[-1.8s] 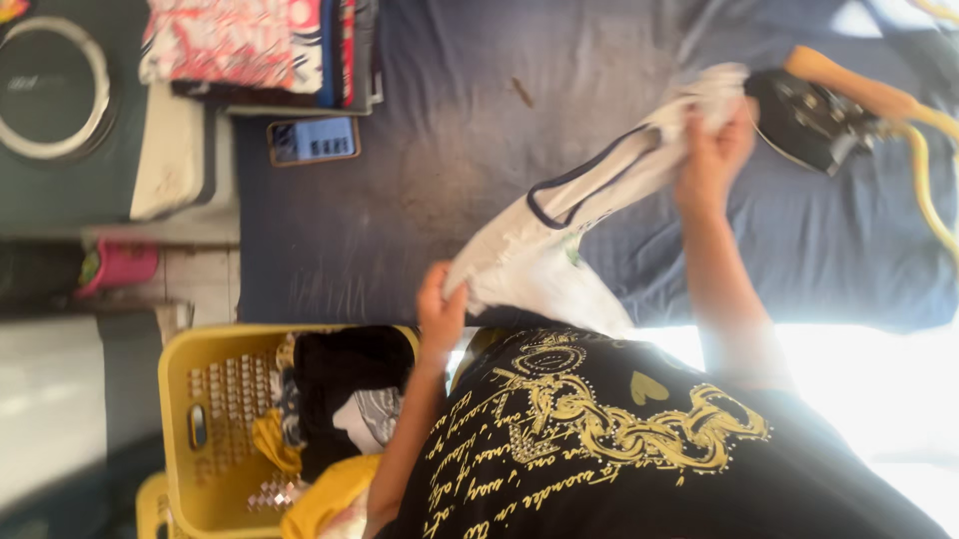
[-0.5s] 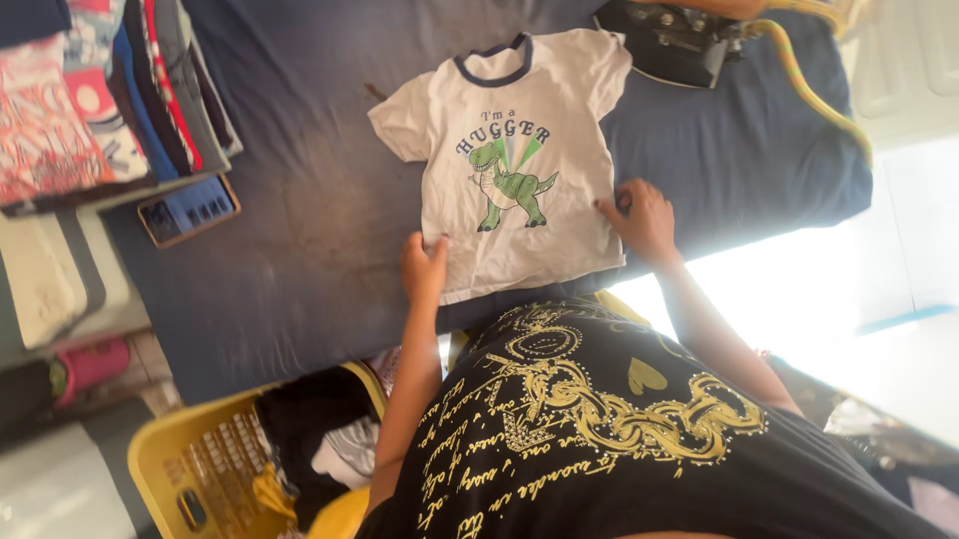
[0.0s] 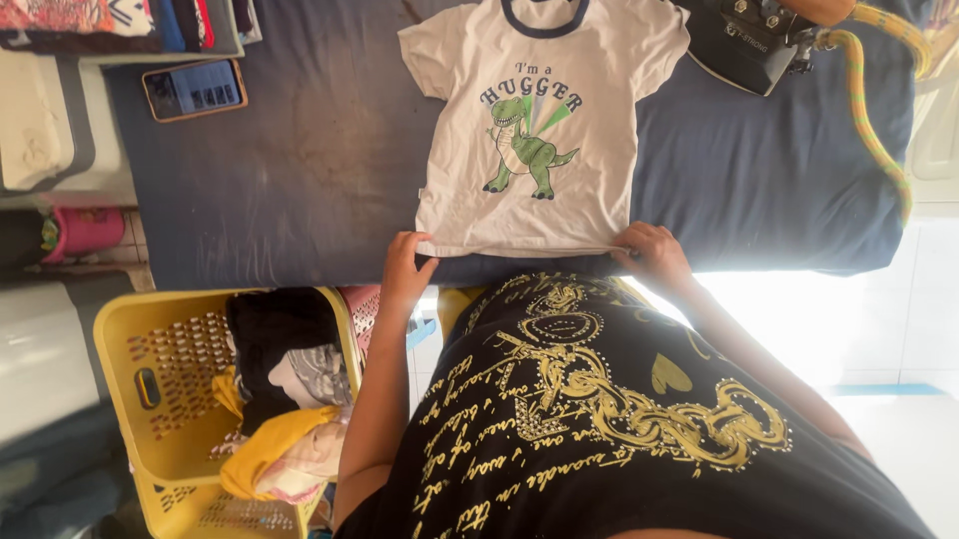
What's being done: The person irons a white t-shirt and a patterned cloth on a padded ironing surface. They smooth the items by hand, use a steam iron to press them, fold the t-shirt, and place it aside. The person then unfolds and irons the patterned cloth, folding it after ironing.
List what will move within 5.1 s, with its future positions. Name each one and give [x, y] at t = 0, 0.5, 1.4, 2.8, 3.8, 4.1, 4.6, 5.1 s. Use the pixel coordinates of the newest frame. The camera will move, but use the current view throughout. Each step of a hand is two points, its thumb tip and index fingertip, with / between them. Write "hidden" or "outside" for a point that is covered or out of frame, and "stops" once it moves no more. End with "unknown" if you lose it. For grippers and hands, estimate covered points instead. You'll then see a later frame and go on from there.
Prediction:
white dinosaur t-shirt: [532, 132] [526, 147] [550, 217] [533, 102] [534, 94] [531, 82] [531, 95] [504, 84]
left hand: [438, 260]/[428, 236] [413, 256]/[411, 244] [383, 253]/[374, 244] [447, 244]/[453, 236] [421, 61]/[399, 47] [385, 71]/[360, 59] [372, 52]/[362, 50] [324, 58]/[318, 66]
right hand: [610, 256]/[613, 247] [633, 259]/[628, 253] [769, 276]/[769, 259] [675, 205]/[660, 192] outside outside outside outside

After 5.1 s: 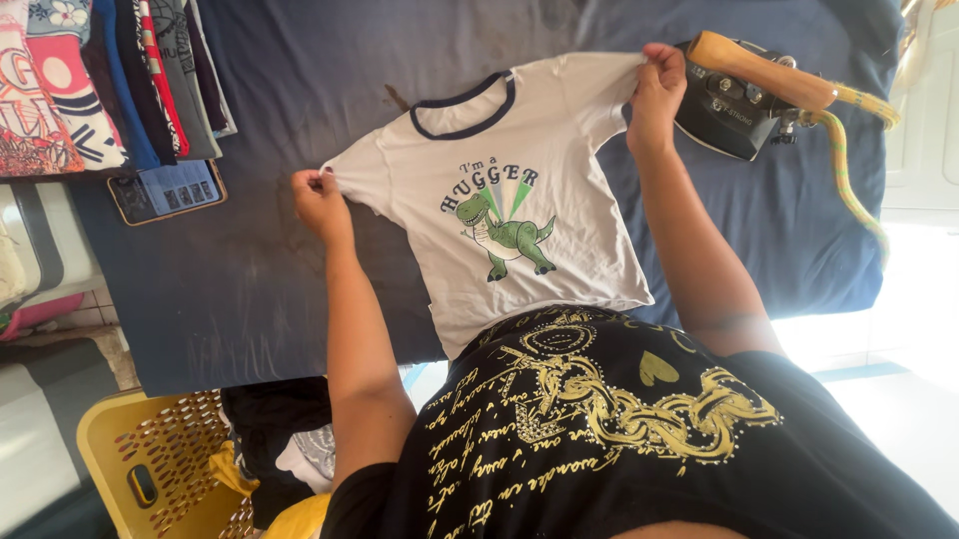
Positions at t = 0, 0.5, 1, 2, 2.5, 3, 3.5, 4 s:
white dinosaur t-shirt: [506, 205] [531, 211] [531, 209] [509, 300] [493, 312] [501, 304] [507, 287] [504, 276]
black steam iron with wooden handle: [734, 99] [734, 99] [763, 131] [718, 226] stops
left hand: [328, 168]/[320, 175] [505, 182]/[480, 148] [583, 231]/[565, 196] [438, 374]/[420, 358] [412, 415]/[394, 401] [480, 342]/[464, 308] [483, 331]/[468, 296] [480, 326]/[465, 291]
right hand: [640, 67]/[645, 49] [625, 130]/[674, 85] [757, 130]/[770, 98] [615, 341]/[619, 335] [610, 394]/[625, 367] [544, 264]/[566, 221] [549, 228]/[580, 185] [549, 193]/[575, 152]

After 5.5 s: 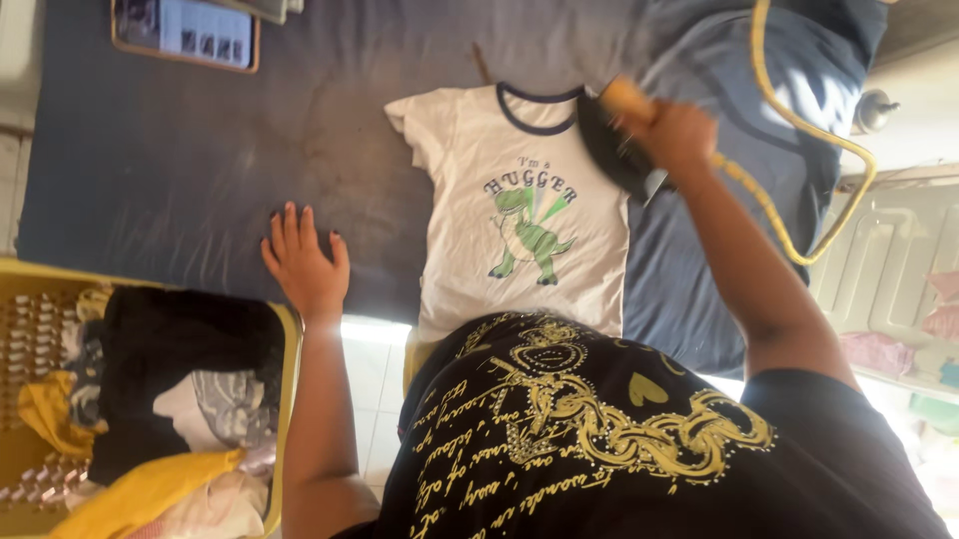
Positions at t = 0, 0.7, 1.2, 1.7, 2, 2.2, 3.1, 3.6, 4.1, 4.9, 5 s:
white dinosaur t-shirt: [527, 213] [527, 213] [527, 213] [527, 213] [527, 213] [543, 225] [589, 303] [602, 380] [670, 206] [525, 243] [544, 251]
black steam iron with wooden handle: [629, 141] [484, 124] [507, 267] [764, 146] [783, 176] stops
left hand: [333, 237]/[306, 213] [332, 242]/[308, 218] [330, 237]/[307, 213] [316, 227]/[289, 205] [312, 233]/[285, 210] [359, 224]/[322, 204] [633, 215]/[629, 185] [455, 446]/[449, 403] [388, 239]/[387, 212] [405, 381]/[418, 370] [399, 375]/[415, 359]
right hand: [613, 122]/[655, 123] [463, 113]/[500, 97] [496, 291]/[520, 251] [763, 121]/[815, 113] [733, 133]/[760, 123] [603, 295]/[621, 291] [648, 372]/[645, 366] [771, 279]/[771, 267] [866, 196]/[884, 184] [668, 311]/[661, 305] [658, 283]/[653, 273]

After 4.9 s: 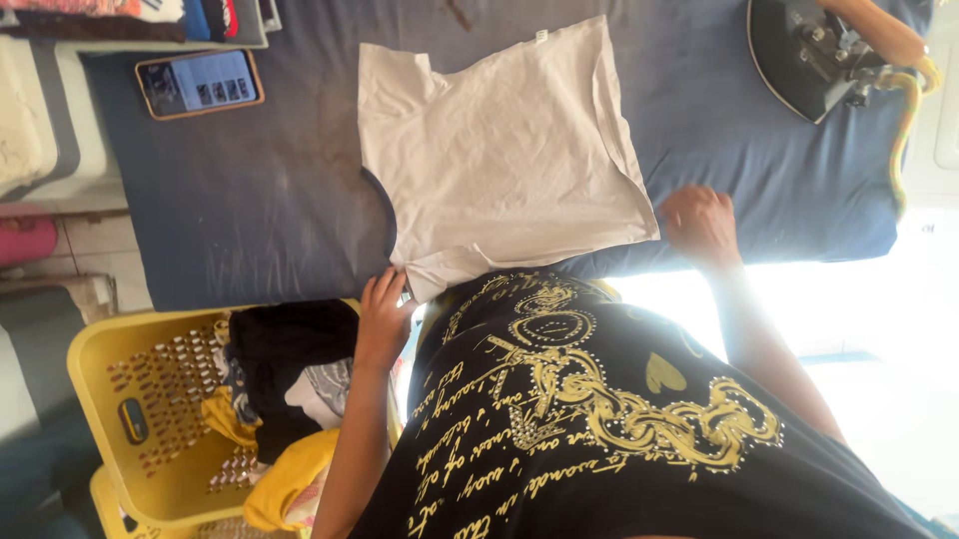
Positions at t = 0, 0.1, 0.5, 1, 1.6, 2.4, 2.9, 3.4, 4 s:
white dinosaur t-shirt: [499, 162] [504, 159] [496, 154] [483, 143] [475, 122] [473, 85] [479, 80] [493, 88] [527, 55]
left hand: [406, 308]/[416, 298] [396, 302]/[408, 286] [470, 219]/[446, 179] [418, 218]/[414, 197] [316, 5]/outside [404, 40]/outside [495, 164]/[473, 122] [485, 231]/[463, 204] [546, 196]/[527, 165]
right hand: [671, 209]/[662, 204] [648, 177]/[640, 168] [577, 150]/[591, 101] [547, 79]/[562, 30] outside [572, 26]/outside [574, 84]/[603, 38] [632, 133]/[637, 91] [841, 25]/outside

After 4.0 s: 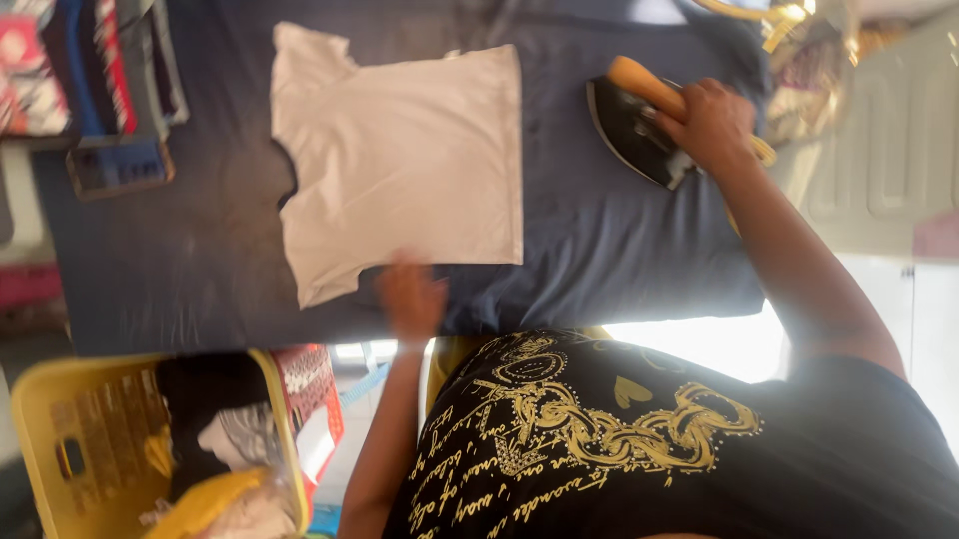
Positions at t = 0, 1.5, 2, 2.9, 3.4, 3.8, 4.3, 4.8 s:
white dinosaur t-shirt: [402, 165] [446, 170] [447, 163] [444, 203] [445, 176] [450, 175] [463, 233] [463, 234]
black steam iron with wooden handle: [647, 126] [522, 92] [534, 97] [556, 107] stops
left hand: [442, 284]/[419, 259] [334, 249]/[326, 253] [340, 217]/[326, 205] [377, 348]/[365, 303] [344, 251]/[345, 242] [349, 223]/[343, 227] [388, 298]/[366, 273] [396, 225]/[362, 186]
right hand: [655, 118]/[679, 92] [524, 93]/[552, 74] unknown

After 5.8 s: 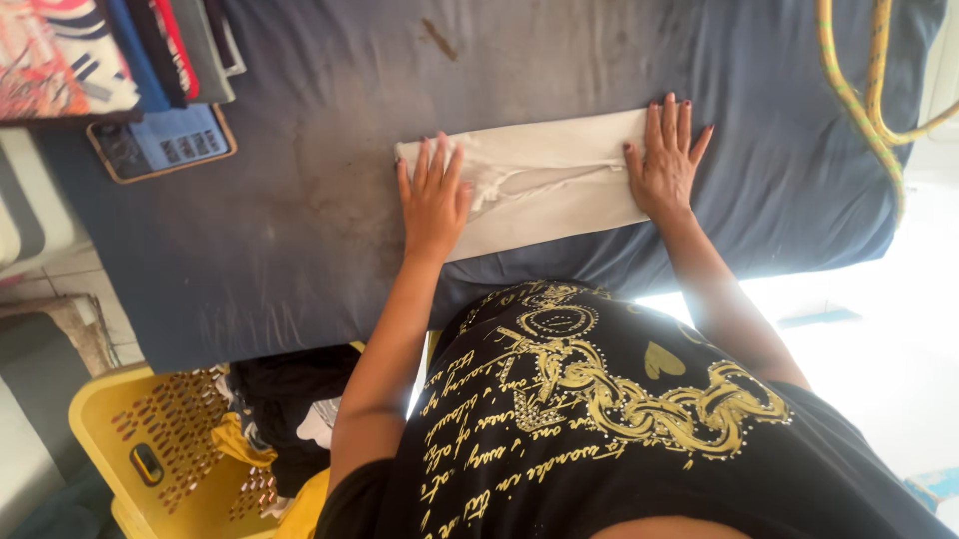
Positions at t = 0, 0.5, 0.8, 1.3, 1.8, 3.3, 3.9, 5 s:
white dinosaur t-shirt: [542, 180] [548, 171] [494, 175] [488, 195] [492, 190] [543, 139] [503, 212] [368, 427]
left hand: [463, 188]/[455, 151] [501, 201]/[483, 158] [447, 168]/[457, 152] [477, 192]/[454, 156] [492, 205]/[463, 165] [523, 202]/[500, 161] [457, 243]/[426, 245] [326, 448]/[330, 427]
right hand: [635, 143]/[658, 104] [652, 144]/[669, 134] [522, 161]/[527, 133] [519, 187]/[520, 148] [514, 223]/[522, 167] [527, 145]/[523, 97] [558, 265]/[542, 264] [394, 431]/[382, 407]

